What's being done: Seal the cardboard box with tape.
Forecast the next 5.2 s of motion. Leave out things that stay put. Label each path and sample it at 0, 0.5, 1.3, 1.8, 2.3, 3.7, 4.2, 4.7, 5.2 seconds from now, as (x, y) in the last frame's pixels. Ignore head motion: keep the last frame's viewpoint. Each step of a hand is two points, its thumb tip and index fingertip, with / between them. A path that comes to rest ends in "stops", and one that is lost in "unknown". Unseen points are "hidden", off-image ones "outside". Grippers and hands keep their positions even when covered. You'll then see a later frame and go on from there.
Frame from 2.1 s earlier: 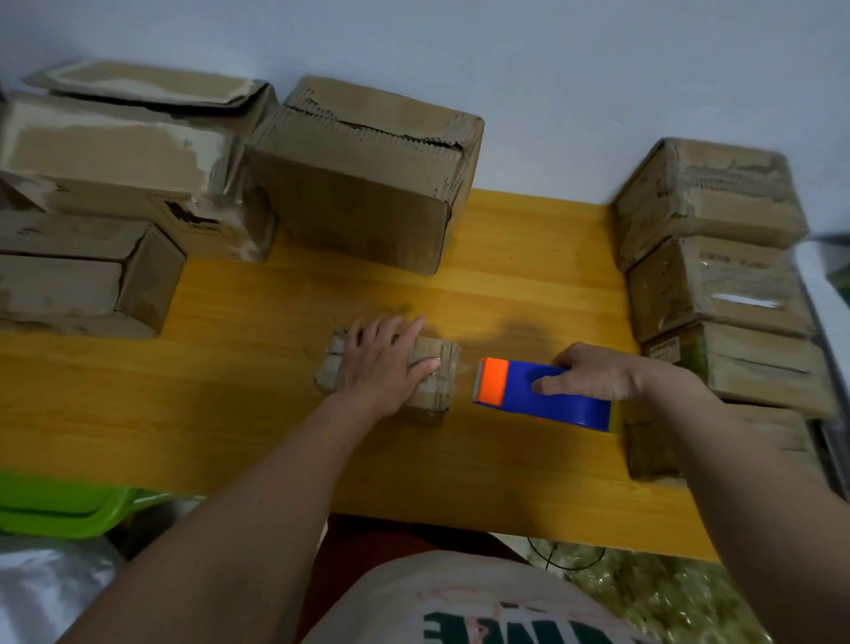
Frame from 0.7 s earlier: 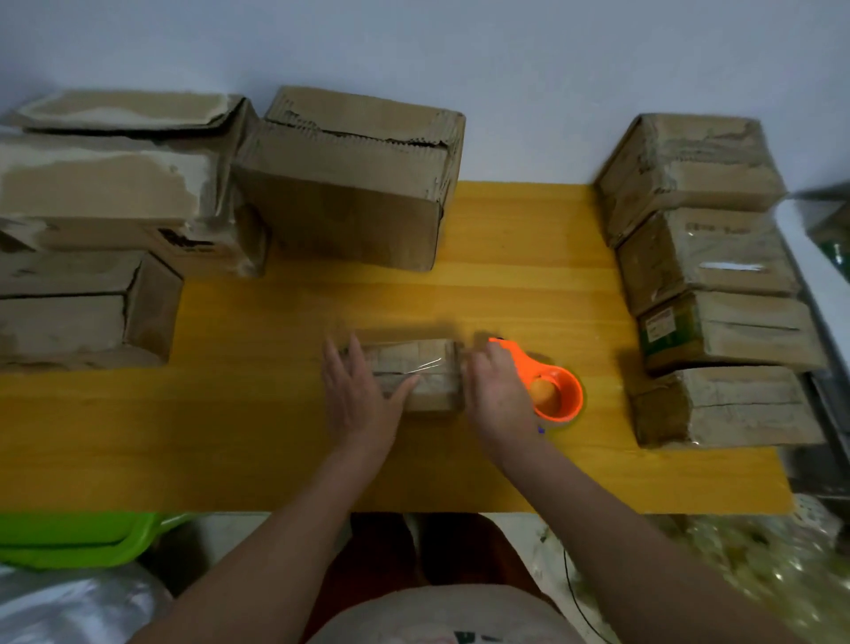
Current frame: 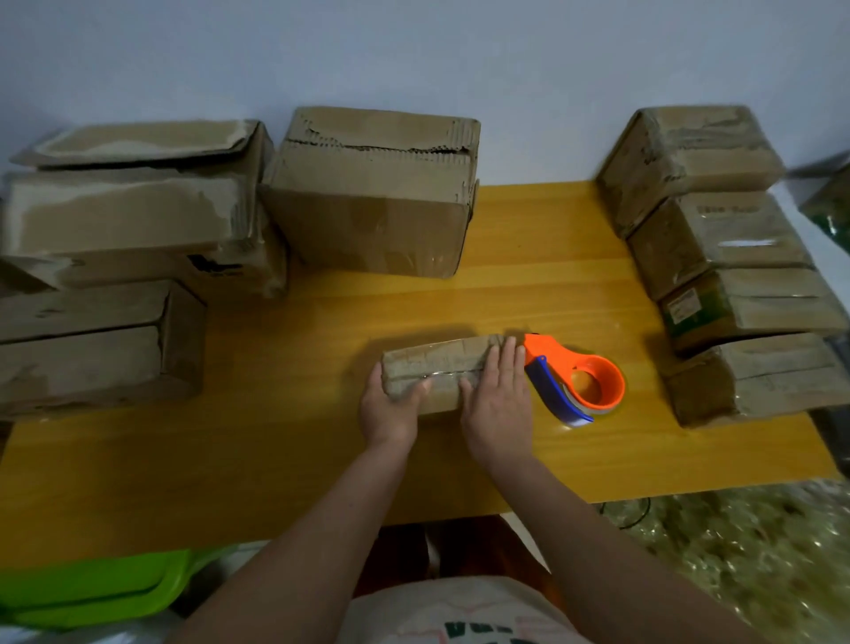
small cardboard box: (444, 373) (443, 375) (439, 365) (428, 347) stops
orange and blue tape dispenser: (574, 380) (574, 380) (574, 380) (574, 380) (568, 373) (507, 382) (532, 399) (512, 377) (505, 378)
left hand: (424, 378)/(383, 360) (391, 366)/(394, 377) (402, 312)/(395, 282) (448, 392)/(468, 349) (456, 425)/(465, 360) (438, 337)/(440, 339) (398, 371)/(400, 371) (386, 388)/(393, 389) (384, 389)/(391, 403)
right hand: (465, 375)/(494, 350) (494, 353)/(494, 360) (464, 386)/(487, 393) (481, 381)/(485, 398) (550, 396)/(572, 391) (506, 407)/(498, 392) (539, 431)/(530, 408) (486, 387)/(507, 370) (483, 391)/(499, 364)

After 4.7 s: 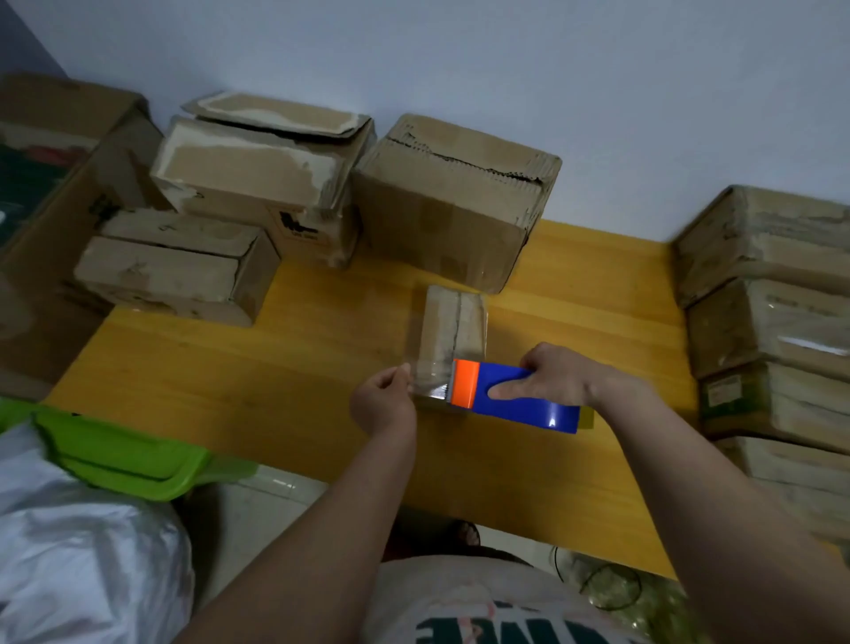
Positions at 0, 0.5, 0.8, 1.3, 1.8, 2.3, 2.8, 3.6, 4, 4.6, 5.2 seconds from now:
small cardboard box: (450, 344) (450, 344) (456, 347) (458, 351) (467, 348) (460, 350) (458, 349) (450, 349) (408, 364) stops
orange and blue tape dispenser: (517, 394) (511, 395) (518, 399) (566, 410) (579, 414) (581, 409) (586, 416) (569, 409) stops
left hand: (401, 368)/(407, 371) (400, 369)/(403, 385) (416, 411)/(416, 349) (421, 413)/(438, 359) (448, 420)/(480, 366) (439, 429)/(472, 365) (463, 441)/(472, 365) (465, 438)/(451, 371) (411, 440)/(444, 389) (458, 382)/(449, 329) (450, 399)/(441, 317)
right hand: (487, 392)/(513, 386) (484, 396)/(509, 380) (491, 399)/(512, 392) (541, 407)/(556, 406) (555, 418)/(567, 407) (554, 413)/(576, 405) (568, 412)/(605, 411) (497, 386)/(489, 368) (468, 356)/(465, 354) (457, 377)/(465, 356) (475, 350)/(471, 341)

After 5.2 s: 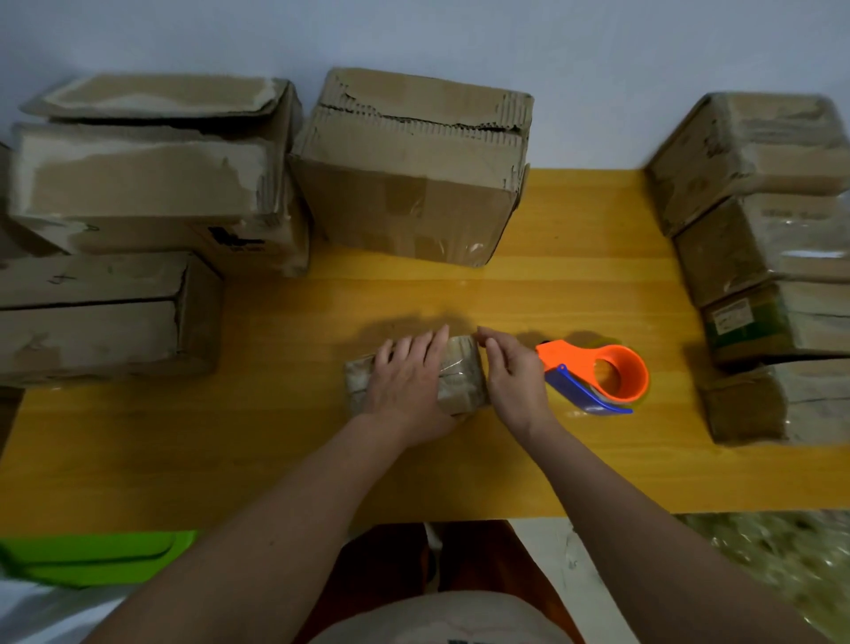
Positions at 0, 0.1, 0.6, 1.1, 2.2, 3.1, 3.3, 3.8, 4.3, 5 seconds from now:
small cardboard box: (417, 378) (417, 379) (416, 377) (416, 371) (418, 370) (483, 353) (484, 350) (491, 348) stops
orange and blue tape dispenser: (591, 376) (591, 376) (591, 376) (591, 376) (591, 376) (587, 371) (584, 369) (591, 356) (606, 381) (643, 414)
left hand: (475, 404)/(442, 314) (475, 405)/(443, 315) (472, 399)/(435, 312) (475, 385)/(418, 304) (466, 380)/(422, 312) (498, 420)/(481, 327) (516, 417)/(511, 362) (533, 339)/(512, 311) (579, 326)/(580, 329) (487, 358)/(488, 360)
right hand: (490, 343)/(480, 332) (483, 348)/(471, 339) (475, 346)/(471, 330) (498, 375)/(493, 358) (487, 359)/(495, 347) (558, 365)/(578, 370) (571, 399)/(602, 378) (628, 389)/(618, 379) (657, 415)/(637, 400) (697, 465)/(639, 432)

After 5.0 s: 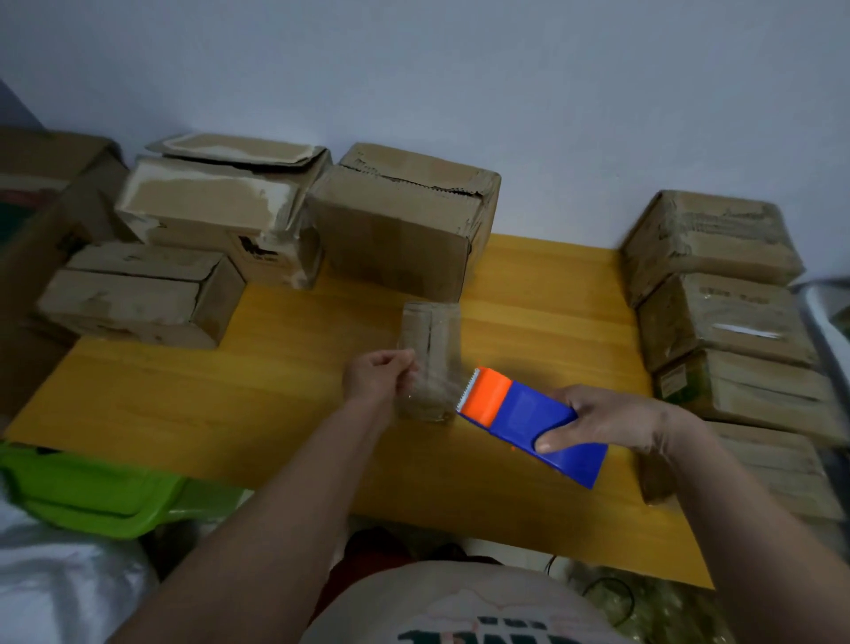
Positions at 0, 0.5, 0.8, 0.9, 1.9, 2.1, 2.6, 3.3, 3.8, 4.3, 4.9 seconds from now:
small cardboard box: (430, 360) (430, 360) (430, 360) (430, 360) (430, 358) (435, 360) (439, 362) (380, 364) (375, 367) (377, 366) (370, 374)
orange and blue tape dispenser: (533, 425) (512, 404) (503, 392) (504, 395) (503, 398) (523, 407) (554, 416) (523, 379) (531, 394) (536, 400) (536, 400)
left hand: (412, 357)/(414, 360) (381, 381)/(380, 380) (379, 382)/(378, 383) (383, 384)/(384, 387) (390, 421)/(410, 374) (398, 416)/(409, 371) (398, 421)/(410, 370) (421, 463)/(385, 404) (402, 422)/(397, 407) (360, 381)/(317, 384) (406, 393)/(368, 315)
right hand: (535, 448)/(519, 434) (478, 397)/(509, 401) (465, 387)/(499, 385) (467, 389)/(500, 385) (471, 393)/(495, 395) (494, 404)/(510, 406) (522, 422)/(547, 419) (505, 370)/(541, 384) (514, 414)/(541, 396) (447, 376)/(438, 354) (451, 370)/(442, 351)

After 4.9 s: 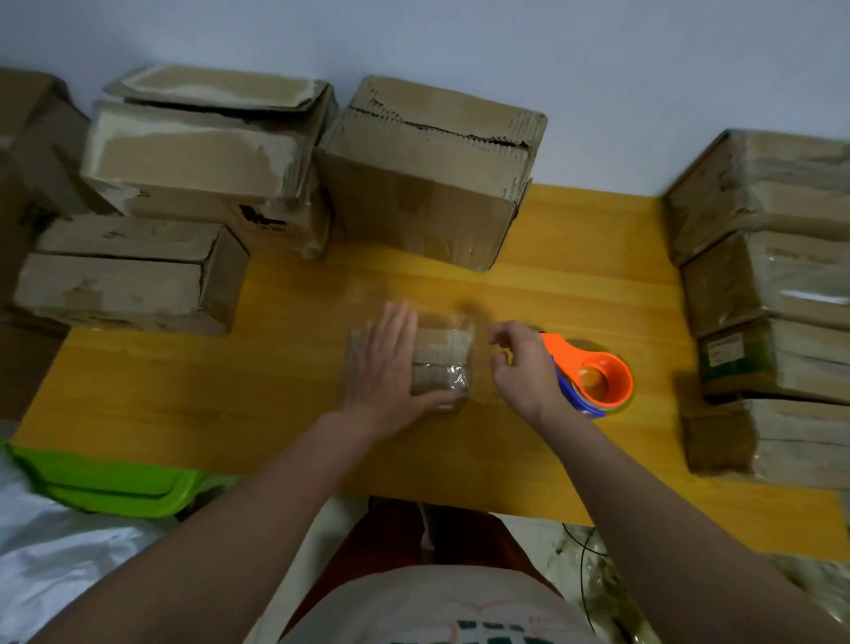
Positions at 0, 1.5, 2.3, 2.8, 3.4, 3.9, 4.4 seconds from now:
small cardboard box: (412, 365) (409, 366) (398, 360) (406, 370) (395, 367) (413, 360) (581, 300)
left hand: (459, 389)/(408, 301) (441, 399)/(426, 297) (425, 384)/(416, 313) (405, 362)/(413, 317) (346, 392)/(296, 364) (377, 384)/(360, 363) (607, 306)/(564, 275)
right hand: (502, 357)/(489, 335) (438, 320)/(432, 319) (445, 324)/(422, 337) (452, 339)/(468, 344) (441, 340)/(439, 327) (453, 366)/(455, 356) (659, 315)/(658, 299)

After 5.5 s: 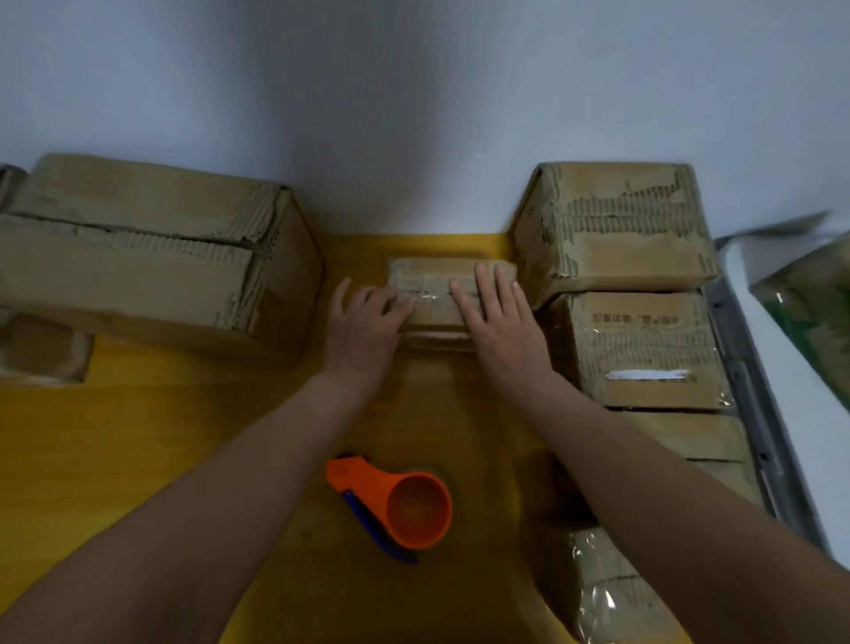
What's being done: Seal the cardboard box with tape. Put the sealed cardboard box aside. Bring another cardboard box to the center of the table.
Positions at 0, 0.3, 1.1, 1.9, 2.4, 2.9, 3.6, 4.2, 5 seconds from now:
small cardboard box: (449, 301) (460, 255) (492, 242) stops
orange and blue tape dispenser: (390, 506) (390, 506) (390, 506) (390, 506) (390, 506) (390, 506) (390, 506) (390, 506) (397, 490)
cardboard box marked 4: outside outside outside outside outside outside (190, 523) (198, 527) (200, 523)
left hand: (389, 342)/(405, 308) (404, 299)/(425, 234) (134, 486)/(132, 436) outside outside outside (140, 554)/(64, 495) (219, 615)/(208, 508) (227, 608)/(206, 504)
right hand: (477, 329)/(457, 277) (484, 274)/(470, 221) (212, 461)/(200, 411) outside outside outside (238, 569)/(278, 487) (244, 525)/(242, 451) (377, 518)/(403, 507)

